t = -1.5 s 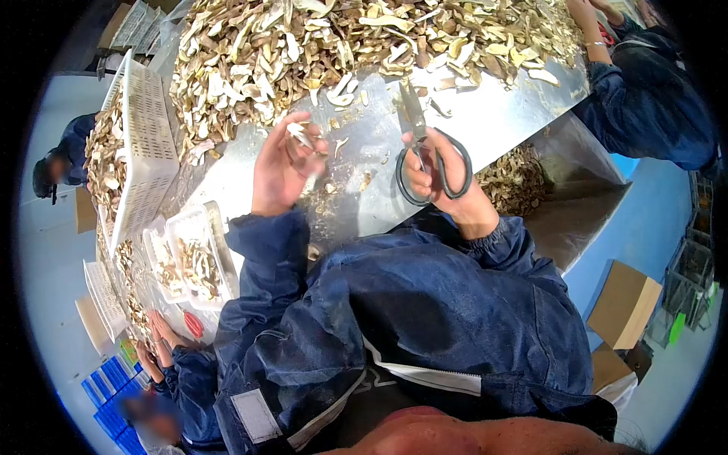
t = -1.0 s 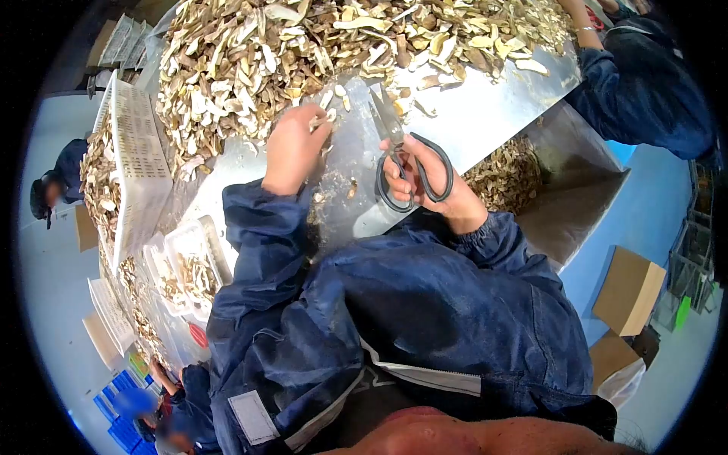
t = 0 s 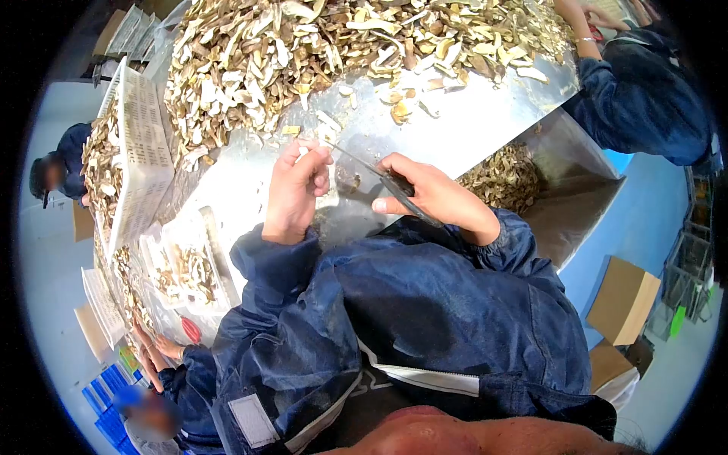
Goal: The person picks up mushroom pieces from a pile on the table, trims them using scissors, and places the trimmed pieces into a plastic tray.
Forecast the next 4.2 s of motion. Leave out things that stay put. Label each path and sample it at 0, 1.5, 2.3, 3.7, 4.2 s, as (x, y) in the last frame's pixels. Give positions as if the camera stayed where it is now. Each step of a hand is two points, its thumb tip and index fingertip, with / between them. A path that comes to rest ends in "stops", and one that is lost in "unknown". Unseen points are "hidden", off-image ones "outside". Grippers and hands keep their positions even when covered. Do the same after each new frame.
black-handled scissors: (387, 182) (407, 142) (405, 144) (311, 257) (359, 189)
left hand: (323, 152)/(320, 153) (293, 104)/(292, 104) (201, 206)/(202, 208) (204, 255)/(206, 257) (182, 263)/(162, 263)
right hand: (376, 208)/(385, 179) (398, 148)/(396, 153) (399, 154)/(397, 153) (320, 274)/(319, 252) (360, 204)/(366, 182)

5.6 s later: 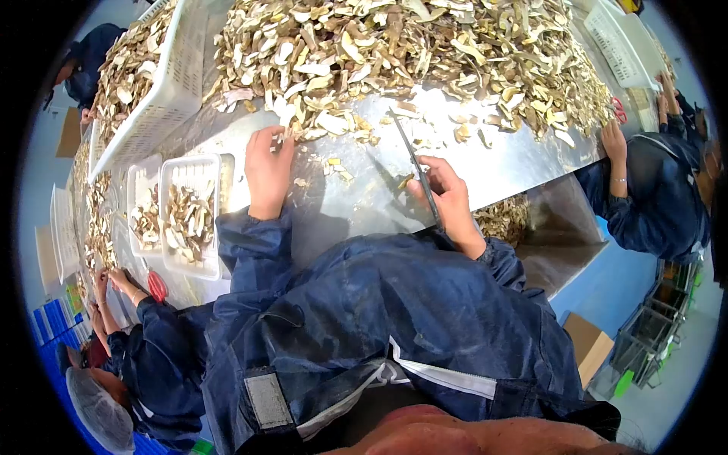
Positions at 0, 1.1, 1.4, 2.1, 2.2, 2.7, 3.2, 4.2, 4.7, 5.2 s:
black-handled scissors: (419, 171) (365, 191) (336, 211) (341, 220) (357, 210) (391, 178) (391, 175) (389, 175) (346, 207) (343, 214)
long white mushroom slice: (280, 136) (283, 177) (294, 201) (301, 217) (298, 215) hidden hidden hidden hidden hidden
thin pale mushroom slice: hidden hidden hidden hidden hidden hidden (267, 176) (260, 202) (283, 189) (299, 206)
left hand: (289, 140)/(281, 130) (277, 176)/(286, 170) (290, 199)/(298, 196) (297, 207)/(307, 207) (292, 205)/(302, 201) (291, 148)/(281, 135) (255, 181)/(246, 172) (260, 184)/(263, 170) (283, 189)/(285, 188) (296, 193)/(299, 195)
right hand: (408, 185)/(416, 163) (361, 216)/(364, 184) (339, 236)/(335, 205) (346, 236)/(345, 213) (354, 225)/(358, 201) (381, 189)/(388, 178) (382, 187)/(387, 177) (380, 188)/(385, 175) (348, 234)/(352, 204) (344, 237)/(347, 209)

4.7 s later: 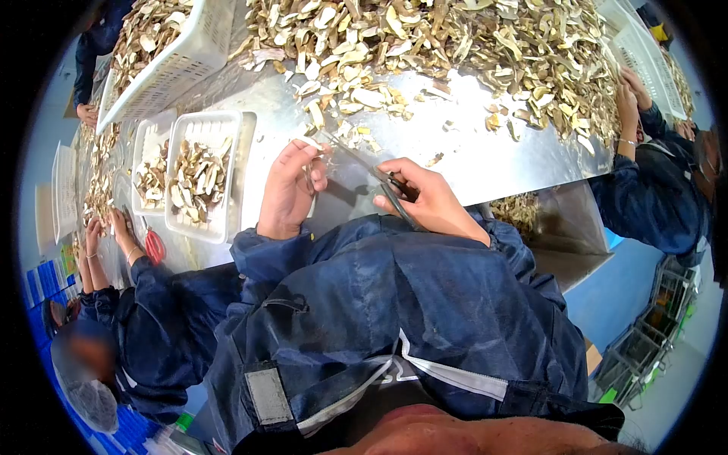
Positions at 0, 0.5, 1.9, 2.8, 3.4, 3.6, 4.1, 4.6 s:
black-handled scissors: (377, 175) (372, 182) (369, 180) (365, 178) (392, 160) stops
thin pale mushroom slice: (311, 149) (326, 169) (307, 156) (303, 175) (293, 194) (297, 195) hidden hidden
left hand: (311, 148)/(313, 148) (325, 154)/(328, 157) (300, 154)/(313, 154) (300, 176)/(311, 178) (290, 170)/(294, 175) (296, 171)/(297, 177) (309, 171)/(306, 176) (311, 169)/(310, 174)
right hand: (376, 203)/(382, 174) (371, 206)/(376, 178) (371, 204)/(374, 178) (366, 199)/(368, 182) (386, 169)/(386, 160) (386, 169)/(387, 161) stops

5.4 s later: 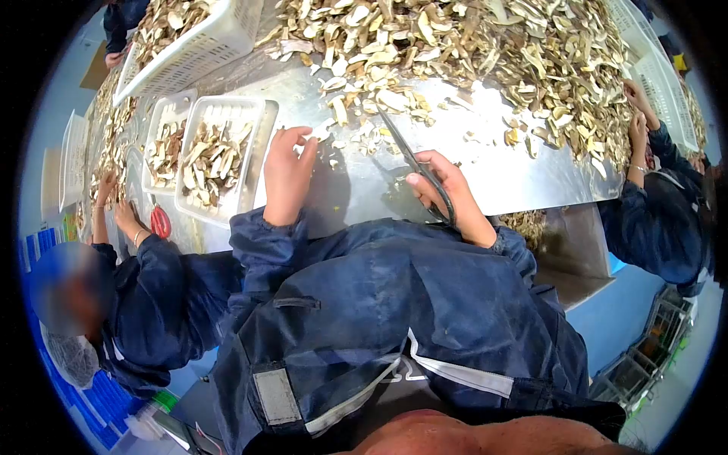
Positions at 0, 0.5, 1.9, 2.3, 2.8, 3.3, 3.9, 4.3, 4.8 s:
black-handled scissors: (413, 165) (418, 166) (390, 190) (437, 158) (439, 159) (437, 161) (435, 162) (433, 160) (383, 165)
white mushroom cap piece: (320, 132) (318, 143) (331, 162) hidden hidden hidden hidden hidden hidden
left hand: (314, 142)/(306, 133) (325, 142)/(316, 140) (336, 154)/(334, 147) (214, 131)/(210, 123) (368, 138)/(368, 119) (365, 143)/(362, 125) (303, 172)/(291, 157) (276, 193)/(271, 190) (274, 196)/(268, 193)
right hand: (406, 178)/(411, 167) (410, 178)/(412, 167) (386, 209)/(393, 189) (424, 167)/(429, 159) (428, 171)/(434, 161) (426, 172)/(432, 162) (426, 170)/(428, 157) (423, 166)/(428, 157) (375, 186)/(383, 166)

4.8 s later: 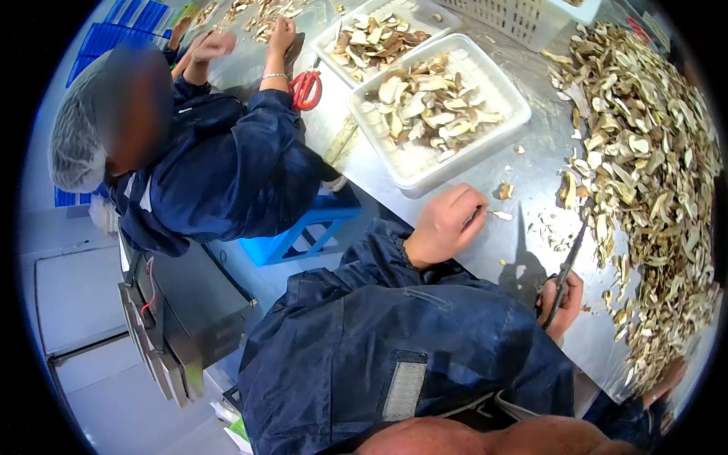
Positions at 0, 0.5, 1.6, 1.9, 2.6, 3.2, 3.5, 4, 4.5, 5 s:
black-handled scissors: (564, 273) (544, 248) (541, 248) (542, 249) (546, 249) (543, 252) (541, 251) (539, 252) (549, 241) (550, 245)
left hand: (482, 212)/(482, 206) (483, 218)/(481, 210) (482, 220)/(480, 214) (481, 219)/(481, 212) (485, 219)/(482, 214) (487, 213)/(486, 207) (482, 201)/(481, 194) (496, 215)/(495, 210) stops
right hand: (548, 283)/(560, 270) (527, 263)/(542, 248) (528, 252)/(538, 232) (528, 252)/(537, 232) (532, 252)/(540, 233) (527, 255)/(540, 238) (524, 258)/(538, 242) (523, 261)/(538, 245) (536, 257)/(539, 239) (538, 255)/(538, 238)

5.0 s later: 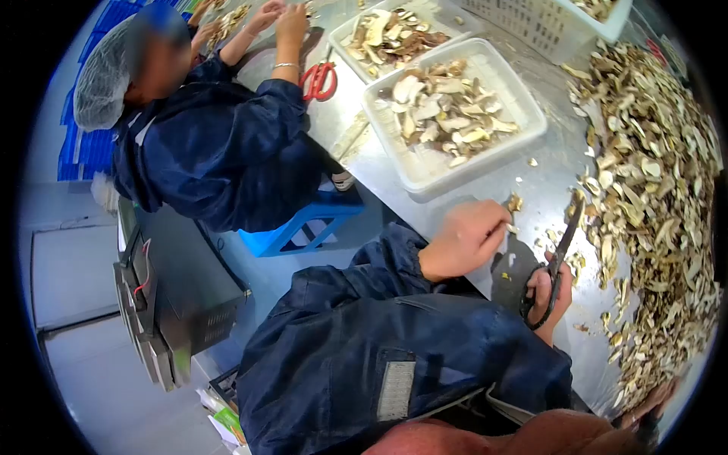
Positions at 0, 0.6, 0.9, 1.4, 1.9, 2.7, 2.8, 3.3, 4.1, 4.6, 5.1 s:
black-handled scissors: (555, 262) (585, 316) (588, 309) (579, 318) (563, 322) (580, 317) (584, 316) (585, 317) (584, 318) (584, 321) (586, 324)
yellowish mushroom slice: (578, 207) (578, 207) (578, 212) (548, 226) (548, 260) hidden hidden hidden hidden hidden hidden
brown-edged mushroom slices: hidden hidden hidden hidden hidden hidden hidden (588, 187) (600, 175) (570, 150) (588, 170)
left hand: (503, 227)/(503, 220) (571, 226)/(575, 217) (583, 218)/(599, 217) (559, 256)/(563, 240) (563, 288)/(567, 276) (585, 239)/(587, 223) (598, 208)/(597, 197) (590, 190)/(588, 177) (602, 191)/(601, 169) (588, 138)/(589, 134) (601, 178)/(597, 165)
right hand: (542, 271)/(544, 254) (575, 317)/(585, 302) (581, 316)/(583, 298) (567, 328)/(574, 310) (542, 344)/(564, 319) (574, 325)/(569, 313) (578, 325)/(574, 310) (575, 330)/(574, 315) (575, 331)/(575, 312) (575, 335)/(576, 315) (576, 337)/(578, 317)

